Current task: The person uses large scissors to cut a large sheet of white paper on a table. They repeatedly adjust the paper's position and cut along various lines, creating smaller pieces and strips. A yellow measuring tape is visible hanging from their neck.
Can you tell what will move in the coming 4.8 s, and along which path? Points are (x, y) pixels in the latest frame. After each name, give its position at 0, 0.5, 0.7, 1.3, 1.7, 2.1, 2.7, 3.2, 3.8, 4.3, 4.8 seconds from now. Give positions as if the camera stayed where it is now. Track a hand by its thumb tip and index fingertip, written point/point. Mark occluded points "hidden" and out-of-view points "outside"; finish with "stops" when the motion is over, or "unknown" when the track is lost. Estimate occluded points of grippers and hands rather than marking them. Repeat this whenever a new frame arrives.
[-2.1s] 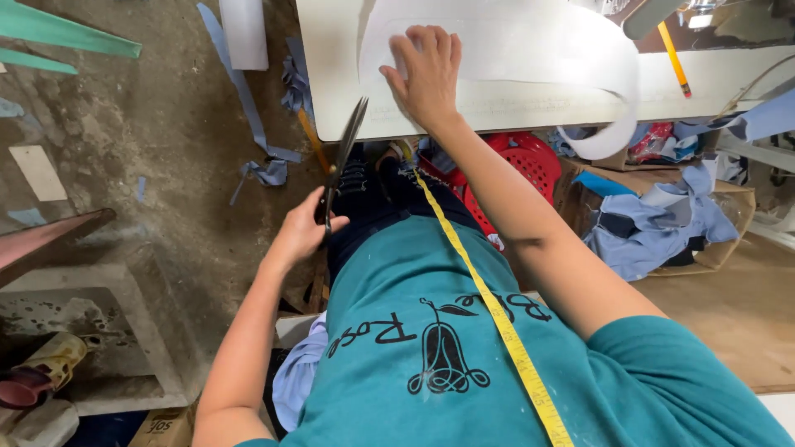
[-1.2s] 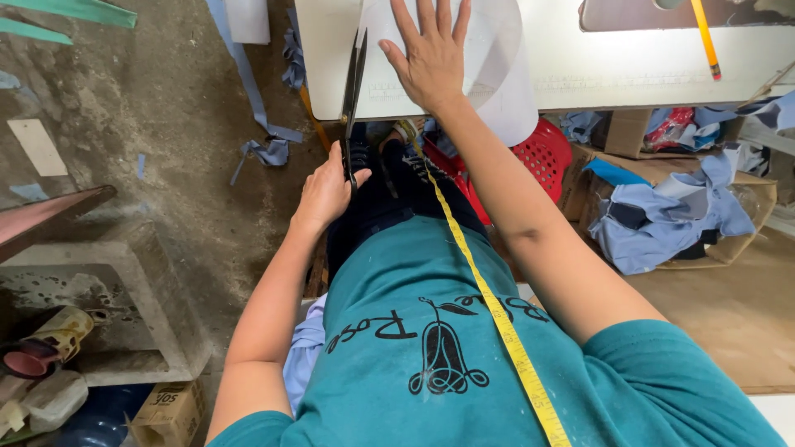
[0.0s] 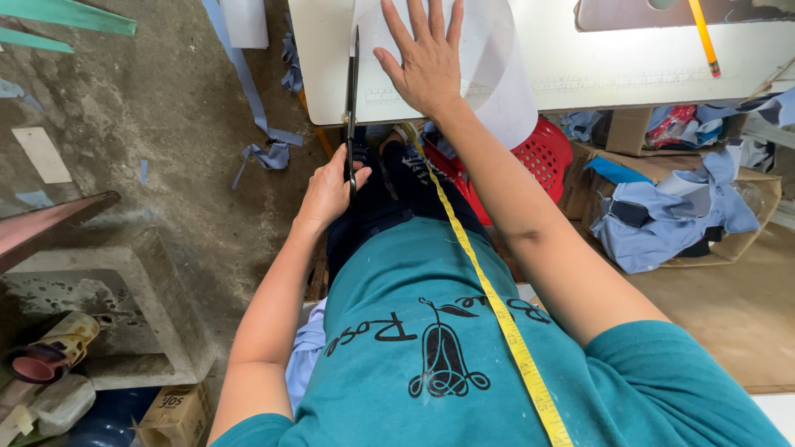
large black scissors: (350, 112) (351, 109) (351, 109) (330, 125) (324, 106) (319, 107) (324, 127) (327, 127) (327, 121) (332, 109) (332, 113)
left hand: (367, 170)/(357, 159) (368, 164)/(356, 154) (367, 164)/(358, 151) (339, 180)/(318, 145) (324, 163)/(314, 146) (313, 162)/(310, 134) (320, 178)/(322, 155) (324, 179)/(325, 151) (321, 173)/(325, 147) stops
right hand: (372, 49)/outside (372, 52)/(381, 3) (372, 52)/(381, 3) (372, 62)/(380, 8) (370, 66)/(383, 6) (371, 68)/(380, 9) (378, 93)/(371, 65) (379, 97)/(363, 82) stops

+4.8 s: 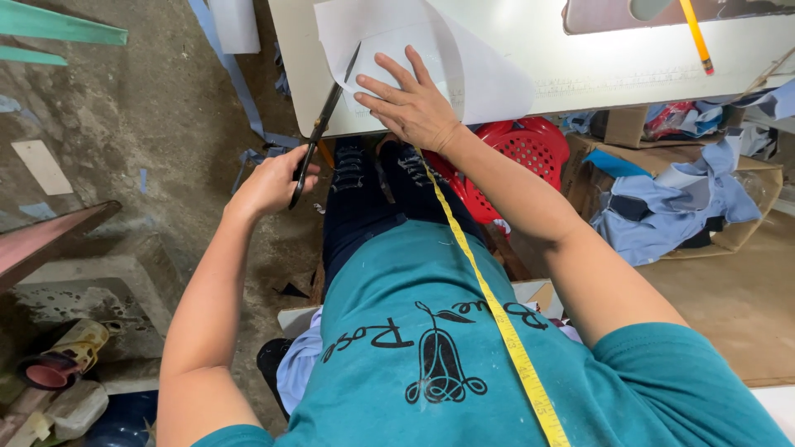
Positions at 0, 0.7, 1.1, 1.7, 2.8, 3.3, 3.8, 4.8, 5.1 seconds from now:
large black scissors: (322, 124) (327, 112) (336, 88) (325, 74) (281, 37) (287, 38) (303, 46) (325, 156) (317, 142)
large white paper sheet: (425, 62) (424, 59) (426, 58) (426, 60) hidden hidden hidden (376, 47) (374, 49)
left hand: (316, 179)/(317, 158) (322, 166)/(326, 144) (334, 135)/(337, 116) (328, 110)/(330, 99) (305, 99)/(272, 71) (314, 103)/(282, 78) (323, 109)/(295, 82) (329, 215)/(320, 176) (319, 203)/(315, 166)

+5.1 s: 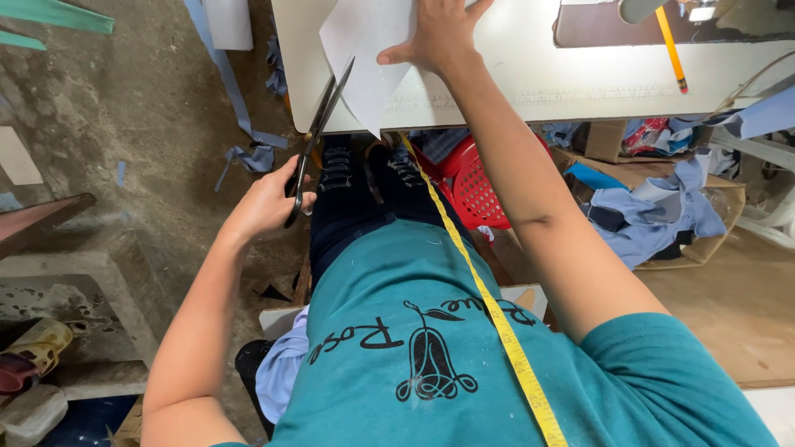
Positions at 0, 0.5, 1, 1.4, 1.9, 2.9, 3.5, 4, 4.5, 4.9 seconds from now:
large black scissors: (313, 137) (317, 134) (318, 139) (336, 148) (337, 140) (338, 130) (339, 111) (342, 96) (344, 86) (346, 76)
large white paper sheet: (373, 50) (373, 49) (382, 47) (391, 45) (406, 48) (402, 54) (409, 51) (412, 50) (410, 44) (409, 38)
left hand: (313, 197)/(309, 160) (311, 193)/(306, 152) (316, 196)/(309, 157) (337, 205)/(331, 169) (337, 198)/(339, 165) (332, 188)/(338, 160) (336, 172)/(341, 138) (335, 154)/(347, 132) (336, 146)/(347, 125) (340, 137)/(353, 115)

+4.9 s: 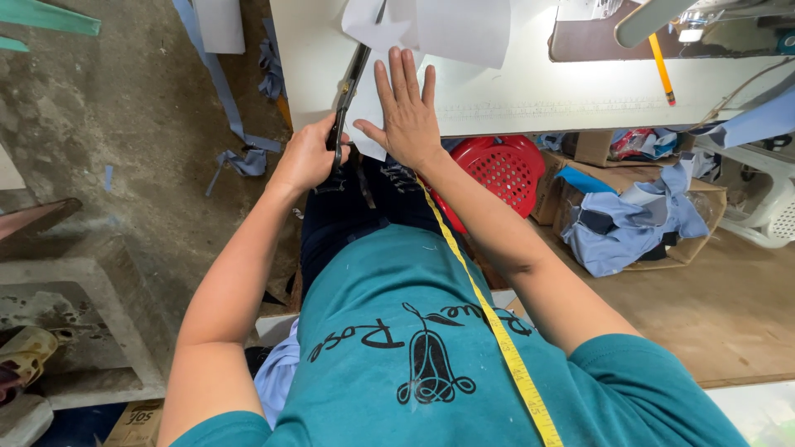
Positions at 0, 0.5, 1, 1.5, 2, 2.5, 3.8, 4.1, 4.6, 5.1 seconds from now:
large black scissors: (347, 89) (352, 71) (363, 43) (373, 5) outside outside outside outside outside outside
large white paper sheet: (407, 52) (406, 46) (406, 39) (410, 32) (411, 25) (416, 19) outside outside outside outside
left hand: (340, 150)/(353, 128) (348, 129)/(357, 112) (355, 99)/(367, 88) (363, 65)/(367, 64) (367, 32)/(367, 33) (369, 13)/(363, 16) (398, 5)/(397, 11) (408, 12)/outside outside outside
right hand: (350, 122)/(376, 63) (349, 122)/(376, 63) (351, 123)/(376, 63) (350, 124)/(375, 63) (350, 123)/(375, 62) (350, 123)/(376, 62) outside outside outside outside

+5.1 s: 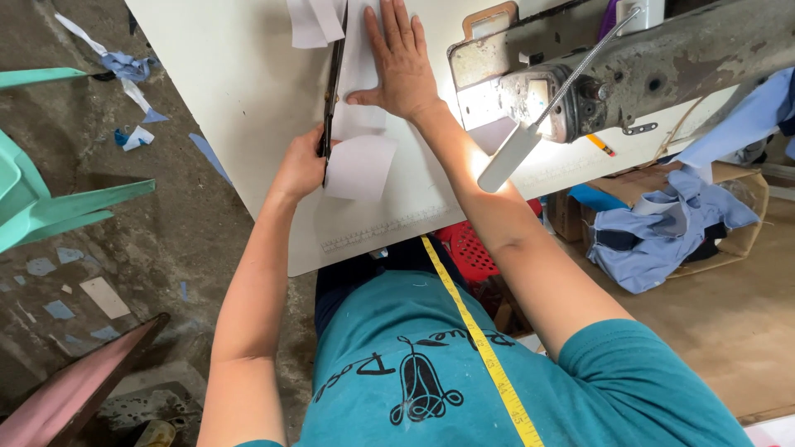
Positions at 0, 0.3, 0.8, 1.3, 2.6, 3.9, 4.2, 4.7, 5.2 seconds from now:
large black scissors: (332, 97) (334, 89) (335, 77) (336, 67) (310, 101) (316, 156) (316, 154) stops
large white paper sheet: (365, 109) (364, 106) (366, 102) (365, 95) (378, 187) (374, 162) stops
left hand: (338, 153)/(345, 143) (338, 150)/(349, 135) (342, 138)/(350, 128) (345, 124)/(351, 125) (327, 161)/(318, 153) (298, 212)/(303, 204) (294, 210)/(302, 195) (299, 208)/(302, 178) (303, 207)/(308, 193)
right hand: (345, 103)/(368, 10) (346, 104)/(368, 11) (351, 118)/(366, 23) (340, 123)/(361, 47) (368, 176)/(371, 149) (368, 149)/(361, 86) (368, 148)/(361, 87) (368, 150)/(363, 86) (368, 151)/(359, 92)

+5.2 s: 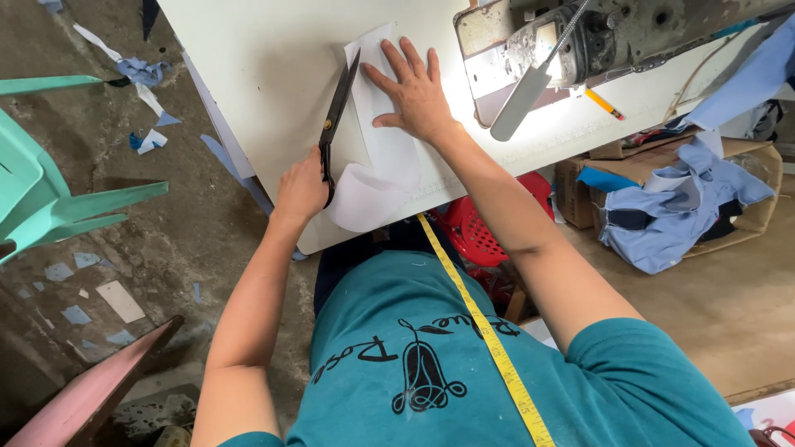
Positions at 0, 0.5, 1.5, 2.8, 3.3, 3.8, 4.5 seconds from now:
large black scissors: (330, 124) (327, 126) (327, 114) (310, 161) (308, 136) stops
left hand: (314, 180)/(319, 167) (314, 176)/(319, 176) (304, 166)/(316, 150) (307, 210)/(310, 180) (296, 187)/(302, 169) (295, 186)/(304, 165) (290, 185)/(301, 158)
right hand: (375, 125)/(365, 63) (374, 127)/(364, 64) (371, 127)/(367, 63) (393, 143)/(357, 105) stops

